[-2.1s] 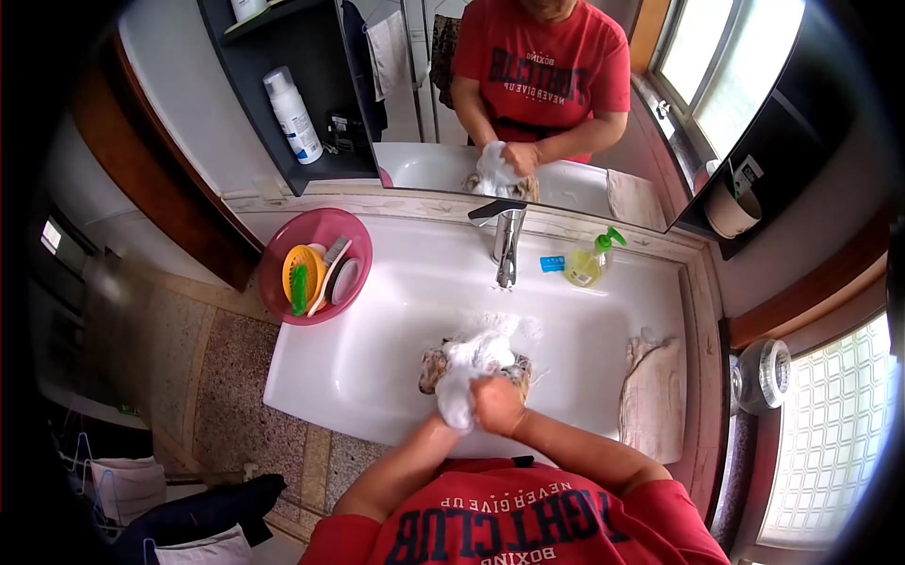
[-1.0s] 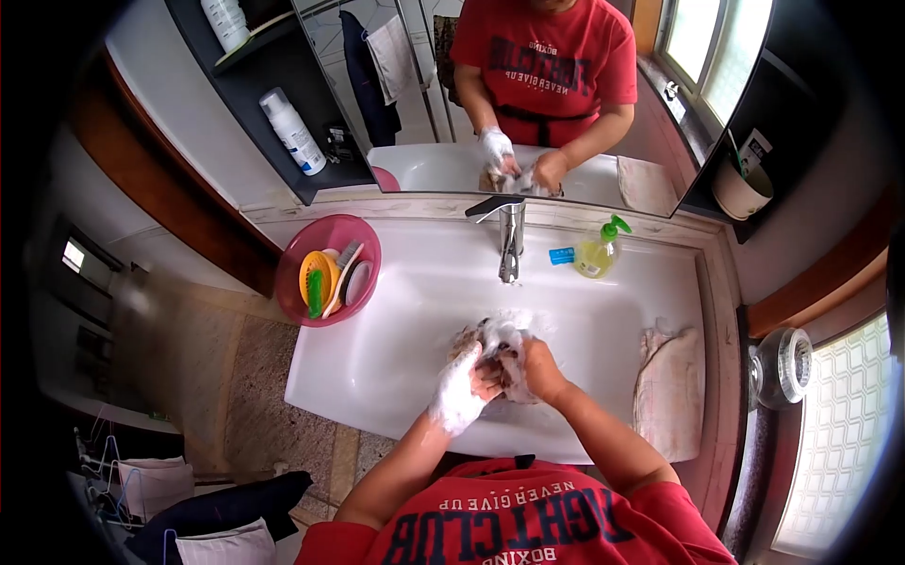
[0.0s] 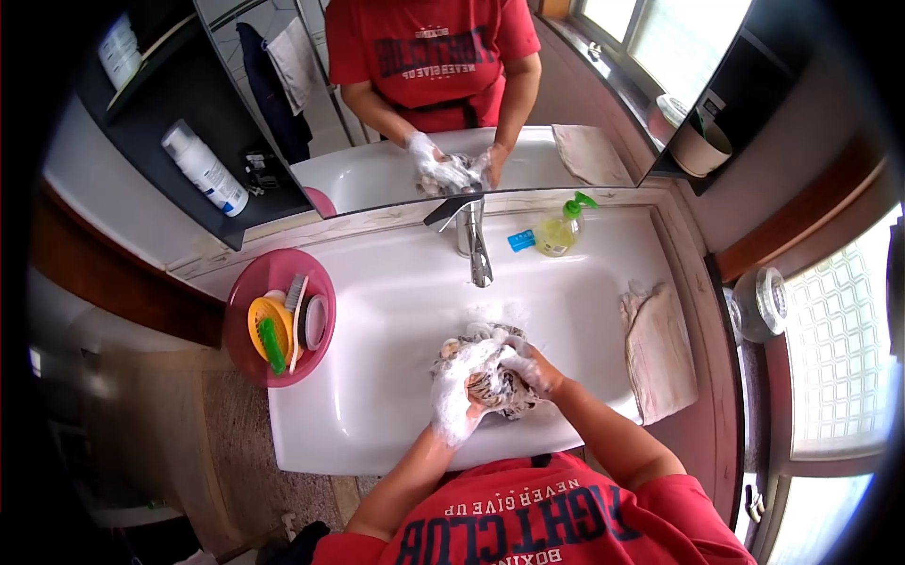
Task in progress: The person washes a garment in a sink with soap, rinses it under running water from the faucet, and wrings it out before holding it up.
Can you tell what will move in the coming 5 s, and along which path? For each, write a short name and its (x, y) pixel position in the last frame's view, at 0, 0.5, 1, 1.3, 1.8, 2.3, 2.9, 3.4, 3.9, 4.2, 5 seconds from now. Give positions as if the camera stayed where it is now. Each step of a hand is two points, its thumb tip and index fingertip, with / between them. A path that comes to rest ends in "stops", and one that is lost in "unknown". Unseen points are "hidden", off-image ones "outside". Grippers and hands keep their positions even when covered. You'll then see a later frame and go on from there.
brown and black patterned garment: (491, 371) (468, 363) (481, 363) (486, 372) (481, 362) (485, 362) (482, 368) (485, 369) (493, 378) (498, 371) (487, 351)
left hand: (470, 352)/(495, 342) (438, 353)/(459, 341) (469, 368)/(477, 357) (466, 350)/(482, 332) (465, 370)/(468, 356) (448, 364)/(468, 354) (427, 348)/(465, 338) (461, 361)/(477, 347) (460, 348)/(487, 343) (464, 339)/(485, 340) (466, 351)/(484, 335)
right hand: (499, 365)/(492, 347) (454, 412)/(453, 401) (455, 406)/(458, 390) (493, 324)/(477, 329) (453, 404)/(452, 393) (458, 383)/(466, 373) (473, 360)/(476, 345) (478, 364)/(478, 359) (474, 345)/(471, 330) (479, 366)/(478, 347) (487, 356)/(488, 352)

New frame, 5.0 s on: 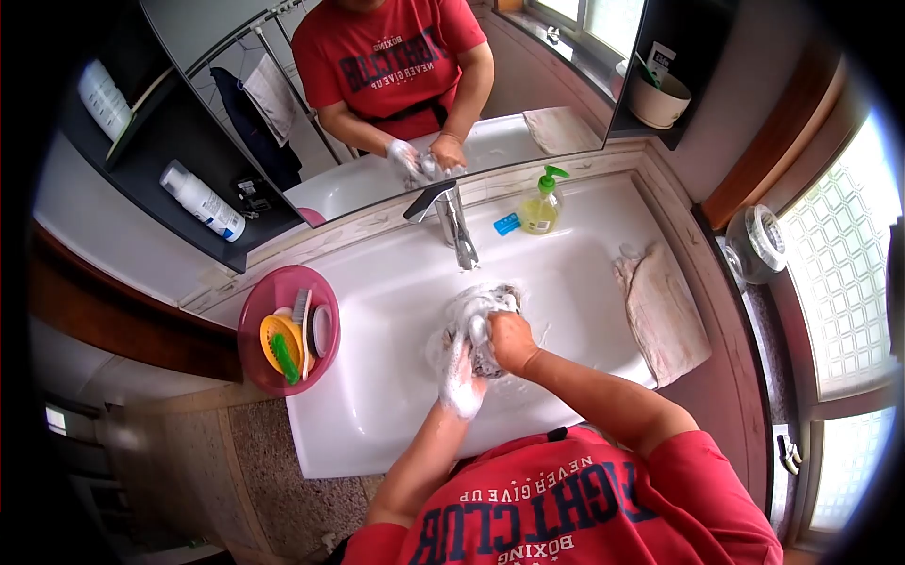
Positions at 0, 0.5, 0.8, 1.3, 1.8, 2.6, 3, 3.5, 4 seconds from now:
brown and black patterned garment: (485, 332) (479, 333) (476, 334) (476, 336) (475, 342) (480, 338) (471, 350) (478, 355) (469, 352)
left hand: (462, 334)/(479, 317) (450, 332)/(462, 314) (467, 347)/(475, 335) (457, 338)/(474, 322) (442, 345)/(454, 329) (463, 342)/(472, 320) (461, 336)/(477, 321) (465, 339)/(470, 321) (467, 355)/(471, 335)
right hand: (486, 337)/(487, 334) (483, 314)/(489, 317) (482, 330)/(483, 323) (470, 345)/(479, 338) (485, 333)/(491, 329) (473, 382)/(467, 380) (480, 347)/(474, 339) (490, 317)/(499, 304) (476, 372)/(468, 366)

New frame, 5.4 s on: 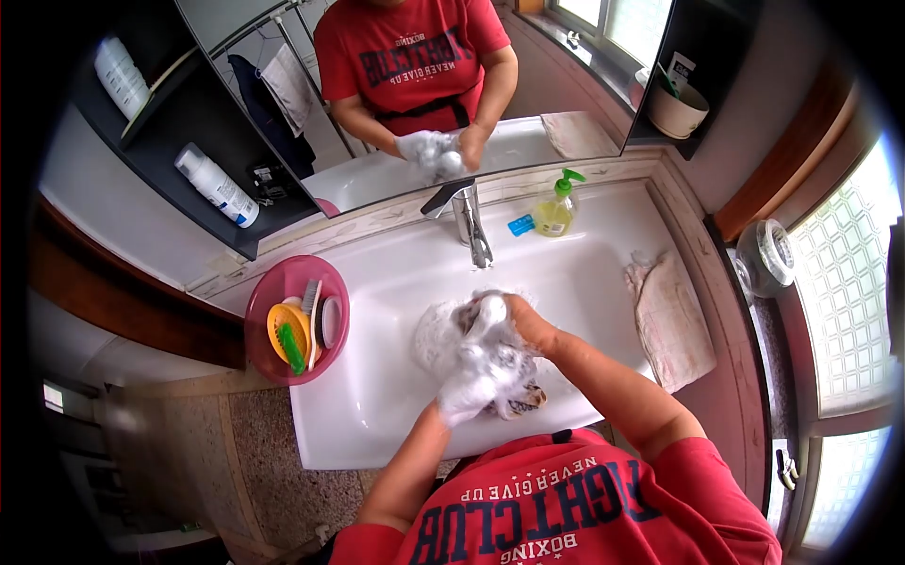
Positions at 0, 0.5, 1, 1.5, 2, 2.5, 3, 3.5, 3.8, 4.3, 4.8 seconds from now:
brown and black patterned garment: (493, 353) (479, 347) (477, 353) (485, 351) (481, 345) (481, 346) (483, 340) (487, 349) (510, 343) (482, 341) (473, 338)
left hand: (518, 372)/(523, 349) (464, 347)/(483, 330) (507, 367)/(486, 326) (448, 323)/(467, 316) (446, 346)/(472, 319) (459, 339)/(476, 325) (456, 347)/(470, 331) (462, 339)/(475, 329) (501, 372)/(500, 344) (467, 337)/(487, 332) (456, 341)/(470, 331)
right hand: (480, 334)/(471, 305) (478, 377)/(469, 364) (492, 343)/(488, 333) (472, 353)/(466, 340) (466, 382)/(462, 373) (477, 355)/(478, 351) (472, 375)/(469, 369) (489, 333)/(492, 331) (550, 302)/(555, 299) (472, 376)/(467, 366) (468, 381)/(460, 371)

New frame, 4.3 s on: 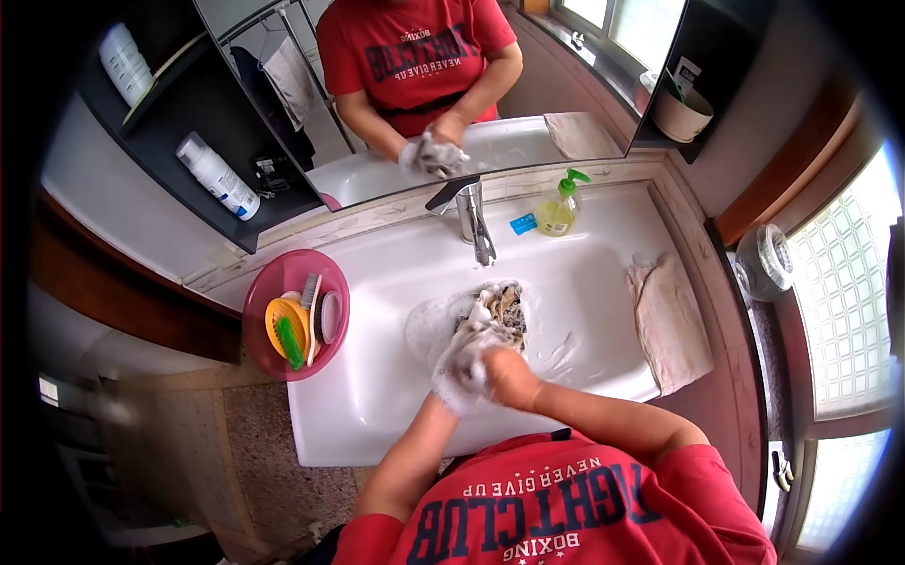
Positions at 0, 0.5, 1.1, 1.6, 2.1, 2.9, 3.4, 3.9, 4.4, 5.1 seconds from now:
brown and black patterned garment: (484, 339) (475, 335) (487, 337) (462, 353) (462, 347) (490, 355) (489, 352) (488, 353) (489, 354) (510, 331)
left hand: (468, 335)/(488, 330) (457, 338)/(472, 328) (523, 378)/(521, 367) (464, 346)/(472, 335) (472, 338)/(480, 321) (482, 361)/(485, 345) (484, 365)/(482, 350) (488, 354)/(482, 339) (491, 369)/(484, 348) (524, 303)/(509, 290)
right hand: (473, 374)/(468, 364) (469, 379)/(461, 369) (490, 335)/(479, 323) (477, 385)/(470, 381) (483, 372)/(476, 363) (447, 232)/(450, 236) (445, 201)/(452, 205) (507, 293)/(513, 299) (454, 307)/(458, 312) (555, 290)/(551, 292)

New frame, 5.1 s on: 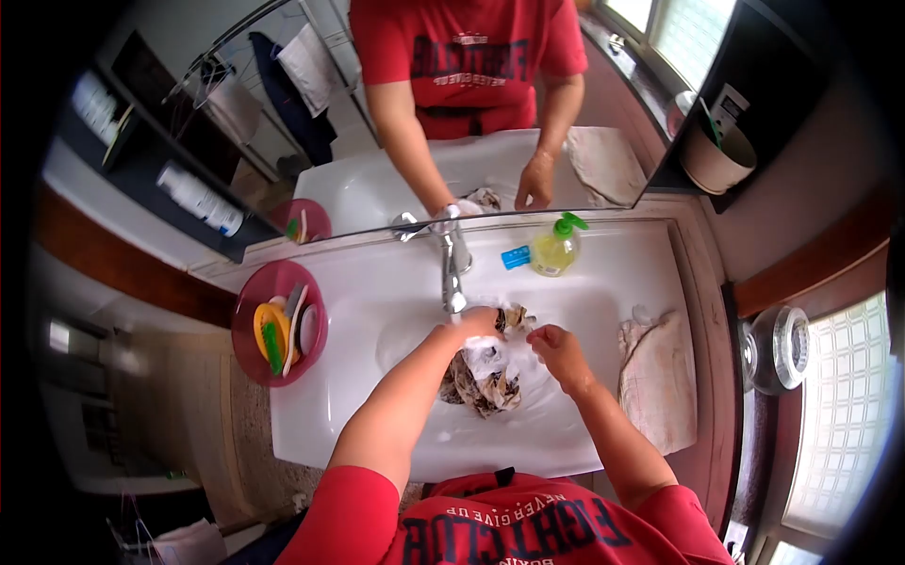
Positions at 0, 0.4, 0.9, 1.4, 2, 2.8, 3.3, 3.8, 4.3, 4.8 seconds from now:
brown and black patterned garment: (486, 367) (490, 366) (477, 377) (474, 370) (478, 374) (484, 363) (470, 372) (468, 355) (453, 362) (484, 352)
left hand: (505, 341)/(494, 323) (511, 336)/(499, 329) (472, 372)/(465, 356) (429, 342)/(449, 341) (441, 332)/(457, 334) (451, 335)/(465, 340) (439, 333)/(441, 325) (442, 317)/(457, 312) (435, 373)/(442, 355) (452, 339)/(472, 332)
right hand: (533, 341)/(529, 340) (537, 356)/(533, 355) (477, 329)/(477, 328) (426, 372)/(433, 365) (450, 352)/(453, 341) (435, 371)/(448, 363) (450, 352)/(454, 340) (488, 336)/(497, 335) (458, 322)/(450, 319) (450, 367)/(456, 359)

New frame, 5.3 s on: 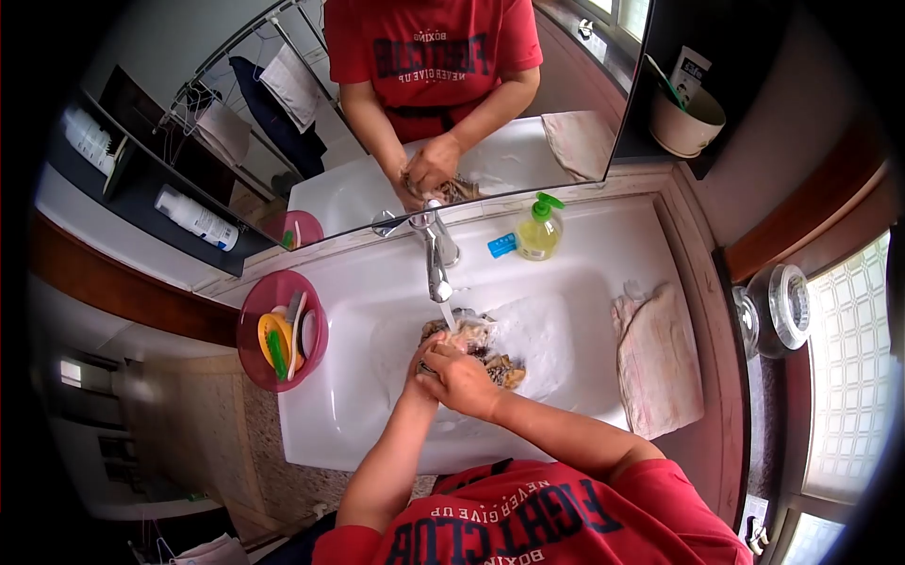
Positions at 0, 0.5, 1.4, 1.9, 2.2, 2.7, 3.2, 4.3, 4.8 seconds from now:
brown and black patterned garment: (468, 350) (454, 357) (456, 354) (455, 346) (451, 343) (458, 345) (441, 352) (449, 356) (452, 353)
left hand: (432, 331)/(455, 330) (423, 341)/(440, 331) (414, 320)/(435, 314) (406, 335)/(425, 328) (430, 342)/(466, 347) (432, 334)/(447, 323) (432, 378)/(430, 350) (479, 357)/(485, 339) (429, 330)/(433, 326)
right hand: (428, 371)/(432, 359) (465, 342)/(457, 324) (468, 334)/(460, 330) (465, 344)/(462, 324) (458, 353)/(451, 317) (485, 333)/(468, 315) (447, 319)/(432, 323) (446, 389)/(443, 374) (460, 324)/(460, 323)

